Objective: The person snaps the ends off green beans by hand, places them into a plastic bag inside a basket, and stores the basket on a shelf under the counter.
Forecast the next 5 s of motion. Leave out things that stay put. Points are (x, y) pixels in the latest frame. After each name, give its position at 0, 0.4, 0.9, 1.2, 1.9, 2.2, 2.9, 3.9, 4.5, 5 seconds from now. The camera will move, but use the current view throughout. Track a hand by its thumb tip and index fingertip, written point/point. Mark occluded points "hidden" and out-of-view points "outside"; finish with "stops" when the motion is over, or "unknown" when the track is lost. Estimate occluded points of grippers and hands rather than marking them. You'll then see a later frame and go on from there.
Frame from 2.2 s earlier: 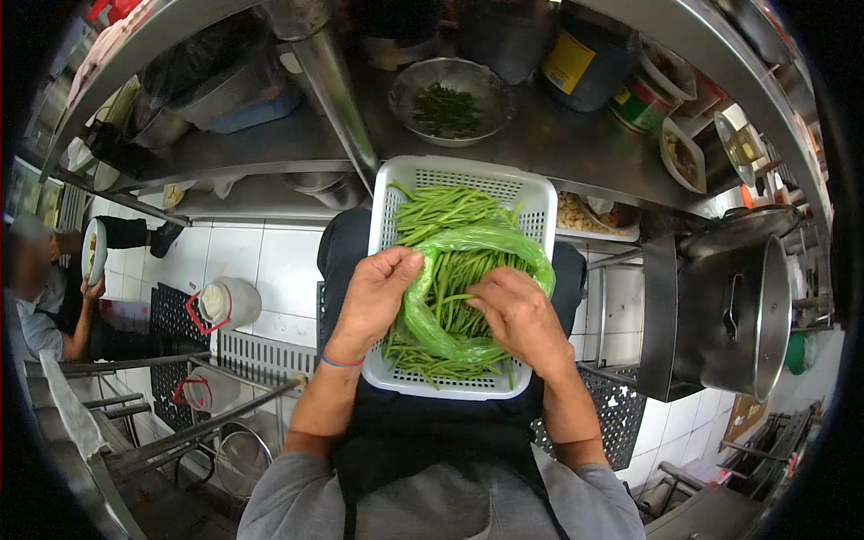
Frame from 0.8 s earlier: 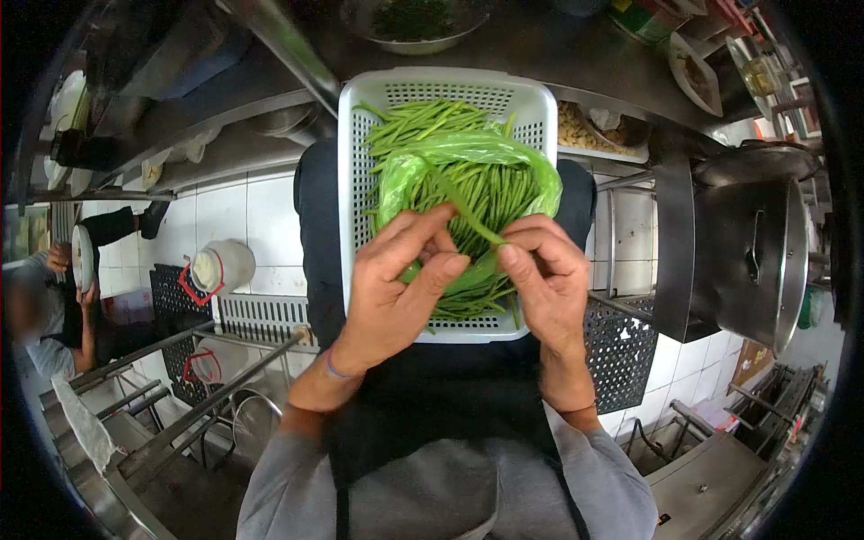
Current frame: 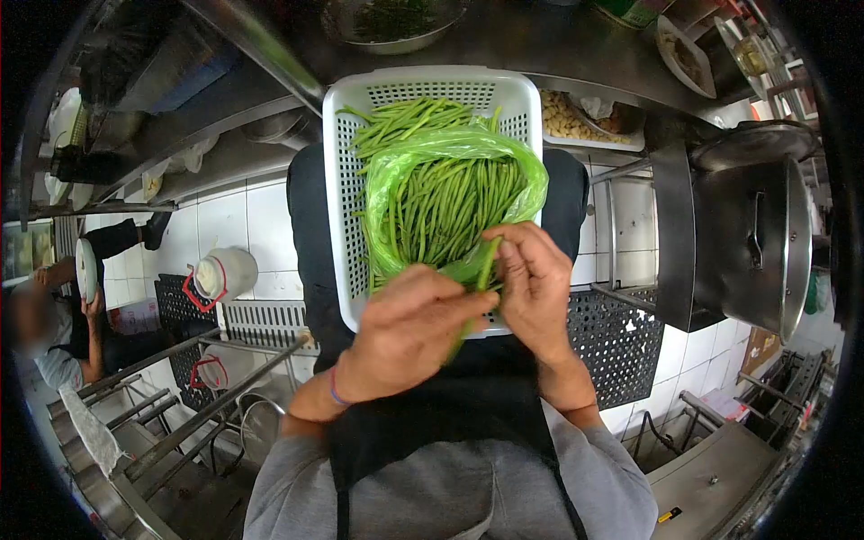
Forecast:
handful of green beans: (481, 283) (478, 301) (464, 317) (479, 317) (425, 254) (414, 244) (384, 217) (483, 364) (280, 222) (364, 224)
left hand: (471, 326)/(490, 294) (483, 322)/(456, 325) (468, 325)/(456, 333) (480, 325)/(462, 334) (428, 262)/(426, 262) (423, 212)/(411, 194) (421, 220)/(426, 215) (491, 350)/(509, 332) (294, 211)/(304, 209) (396, 221)/(375, 224)
right hand: (502, 241)/(494, 234) (576, 235)/(571, 225) (487, 317)/(480, 305) (490, 319)/(492, 307) (585, 265)/(570, 292) (544, 286)/(532, 288) (526, 269)/(502, 272) (497, 268)/(490, 277) (548, 239)/(540, 246) (457, 233)/(450, 225)

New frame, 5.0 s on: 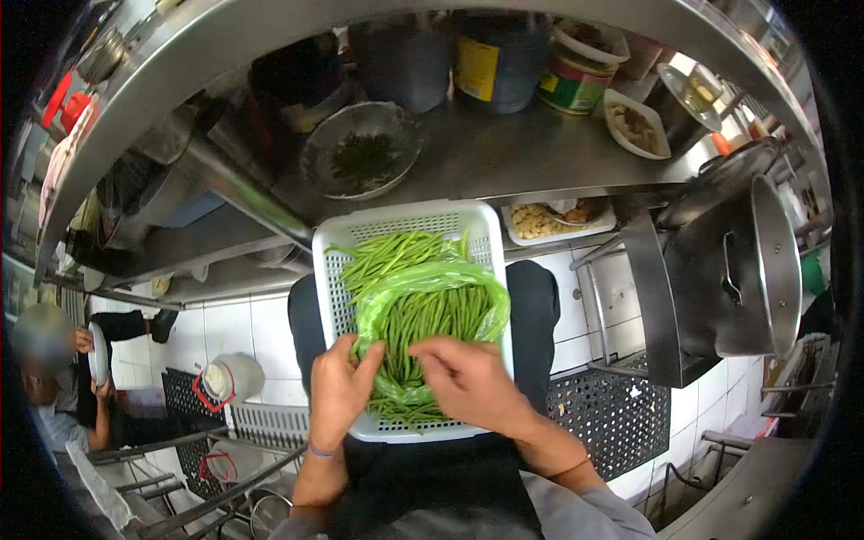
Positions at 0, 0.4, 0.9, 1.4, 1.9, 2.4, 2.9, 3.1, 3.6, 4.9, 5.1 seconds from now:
handful of green beans: (354, 351) (346, 350) (336, 349) (326, 348) (335, 351) (407, 392) (370, 369) (394, 375) (339, 346) (416, 379) (427, 383)
left hand: (380, 348)/(363, 350) (360, 342)/(372, 353) (340, 332)/(345, 344) (339, 336)/(354, 346) (350, 343)/(348, 347) (412, 390)/(409, 377) (389, 363)/(402, 370) (394, 360)/(404, 366) (356, 337)/(368, 354) (430, 377)/(421, 371) (445, 384)/(432, 376)
right hand: (425, 361)/(419, 354) (372, 351)/(384, 338) (394, 370)/(406, 357) (413, 346)/(418, 339) (412, 338)/(415, 334) (432, 375)/(432, 370) (471, 372)/(464, 374) (443, 397)/(435, 400) (467, 374)/(458, 390) (468, 368)/(459, 358) (465, 361)/(463, 356)

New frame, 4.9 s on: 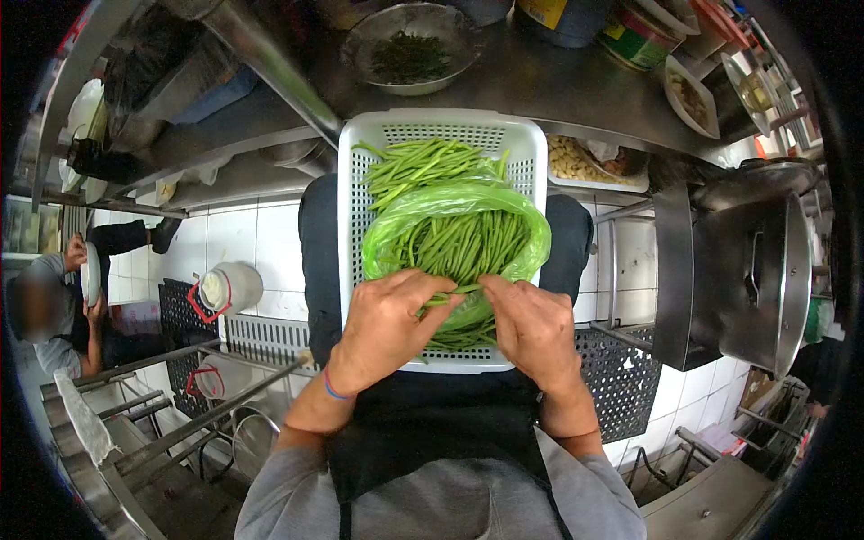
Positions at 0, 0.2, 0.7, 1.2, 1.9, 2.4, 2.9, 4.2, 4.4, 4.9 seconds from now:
handful of green beans: (439, 298) (451, 304) (339, 272) (334, 282) (422, 424) (416, 270) (401, 289) (421, 304) (421, 303) (414, 313)
left hand: (456, 298)/(446, 289) (472, 308)/(459, 297) (352, 270)/(358, 266) (357, 286)/(353, 274) (466, 432)/(451, 412) (439, 268)/(430, 269) (423, 294)/(408, 288) (455, 301)/(465, 296) (453, 301)/(463, 299) (450, 316)/(452, 287)
right hand: (498, 295)/(491, 281) (496, 285)/(496, 280) (485, 293)/(460, 280) (449, 323)/(437, 307) (522, 292)/(517, 300) (547, 288)/(525, 305) (510, 289)/(501, 295) (453, 330)/(437, 328) (452, 317)/(439, 320) (444, 339)/(443, 345)

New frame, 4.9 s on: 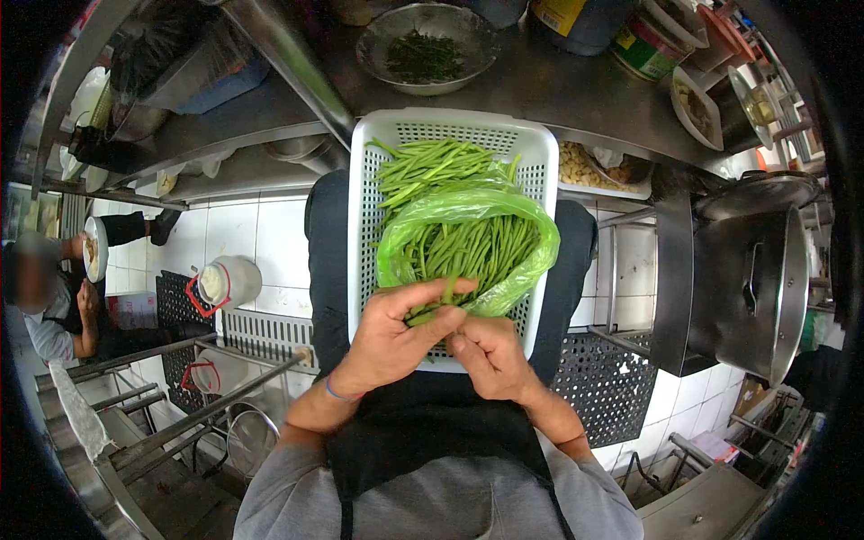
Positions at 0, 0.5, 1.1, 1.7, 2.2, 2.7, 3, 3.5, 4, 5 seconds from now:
handful of green beans: (427, 312) (333, 276) (332, 255) (379, 278) (374, 288) (410, 298) (424, 322) (466, 330) (391, 277) (425, 354)
left hand: (464, 316)/(467, 287) (317, 247)/(344, 275) (352, 266)/(372, 246) (404, 281)/(394, 251) (409, 282)/(403, 269) (449, 291)/(453, 291) (453, 319)/(448, 342) (483, 332)/(473, 334) (403, 265)/(408, 268) (460, 348)/(452, 339)
right hand: (454, 339)/(453, 345) (559, 302)/(542, 313) (451, 285)/(442, 262) (480, 275)/(482, 262) (462, 282)/(465, 269) (472, 314)/(468, 297) (481, 317)/(460, 294) (512, 288)/(500, 295) (439, 344)/(427, 334) (477, 311)/(470, 318)

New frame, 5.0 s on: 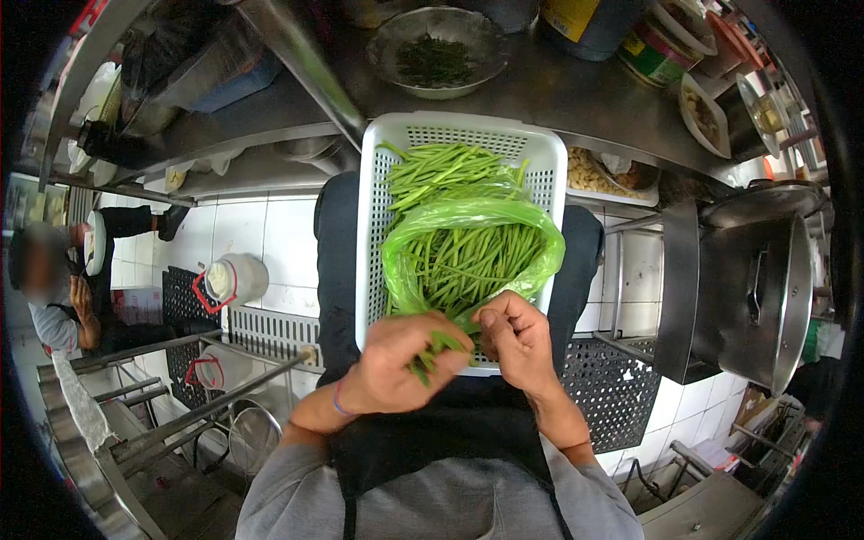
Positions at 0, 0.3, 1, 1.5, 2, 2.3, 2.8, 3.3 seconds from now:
handful of green beans: (431, 355) (386, 284) (407, 303) (419, 314) (414, 313) (429, 313) (440, 303) (434, 294)
left hand: (466, 350)/(457, 341) (392, 268)/(401, 277) (467, 289)/(471, 266) (429, 316)/(433, 300) (431, 318)/(429, 302) (447, 320)/(439, 305) (469, 313)/(468, 312) (460, 305)/(459, 296)
right hand: (483, 314)/(475, 321) (535, 330)/(532, 334) (528, 311)/(524, 312) (501, 312)/(501, 282) (487, 318)/(485, 307) (498, 301)/(500, 292) (526, 312)/(510, 315) (473, 326)/(463, 336)

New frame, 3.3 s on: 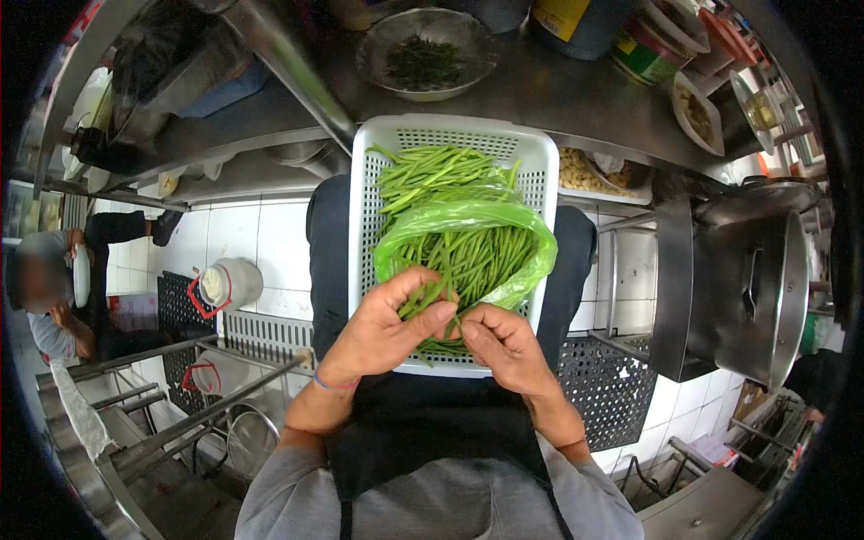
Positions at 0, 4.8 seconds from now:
handful of green beans: (425, 298) (311, 224)
left hand: (452, 309)/(450, 300) (327, 210)/(328, 233)

